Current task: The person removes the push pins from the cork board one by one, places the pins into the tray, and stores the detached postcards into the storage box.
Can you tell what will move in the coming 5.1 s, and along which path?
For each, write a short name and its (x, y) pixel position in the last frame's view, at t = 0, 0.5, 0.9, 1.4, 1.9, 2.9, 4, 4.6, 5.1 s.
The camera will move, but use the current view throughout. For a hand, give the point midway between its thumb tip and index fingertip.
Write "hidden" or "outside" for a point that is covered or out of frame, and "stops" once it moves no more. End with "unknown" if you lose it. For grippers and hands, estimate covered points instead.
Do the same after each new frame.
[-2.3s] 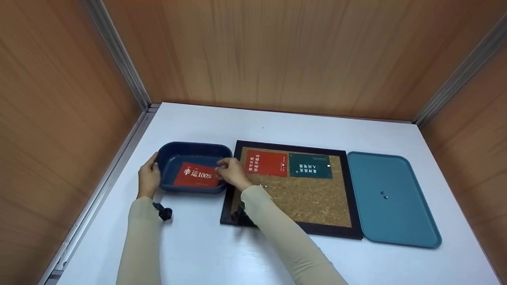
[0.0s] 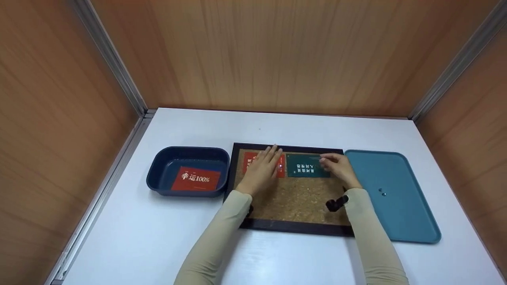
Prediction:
silver push pin: hidden (326, 165) (326, 165) (326, 165) (325, 165) (326, 165) (327, 165) (328, 165) (337, 165)
left hand: (277, 158) (294, 164) (304, 167) (307, 169) (307, 173) stops
right hand: (318, 158) (327, 160) (327, 162) (325, 163) (325, 164) (324, 165) (325, 166) (326, 166) (336, 165)

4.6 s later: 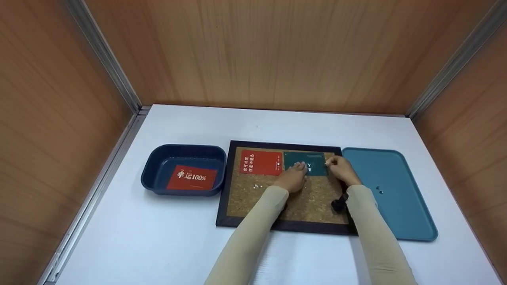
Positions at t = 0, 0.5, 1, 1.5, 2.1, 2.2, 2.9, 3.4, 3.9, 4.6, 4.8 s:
silver push pin: (326, 163) (335, 163) (349, 164) (363, 169) (370, 177) (371, 178) (373, 184) stops
right hand: (324, 164) (333, 163) (348, 164) (361, 169) (369, 177) (370, 179) (372, 184) (372, 184) (374, 172) (367, 159) (362, 155)

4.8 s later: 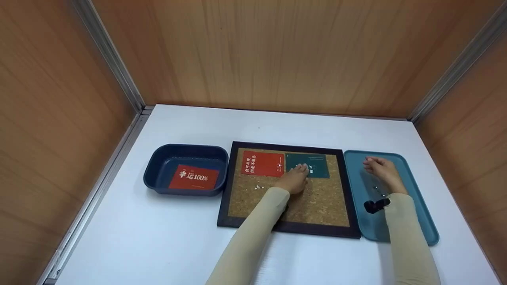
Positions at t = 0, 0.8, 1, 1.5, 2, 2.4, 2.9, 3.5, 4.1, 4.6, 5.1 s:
right hand: (364, 158) (339, 155) (335, 156) (331, 157) (329, 158) (328, 158) (329, 158) (323, 161) (322, 165) stops

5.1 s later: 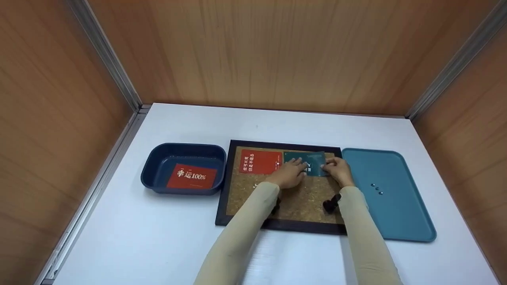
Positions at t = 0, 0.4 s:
left hand: (302, 169) (282, 149)

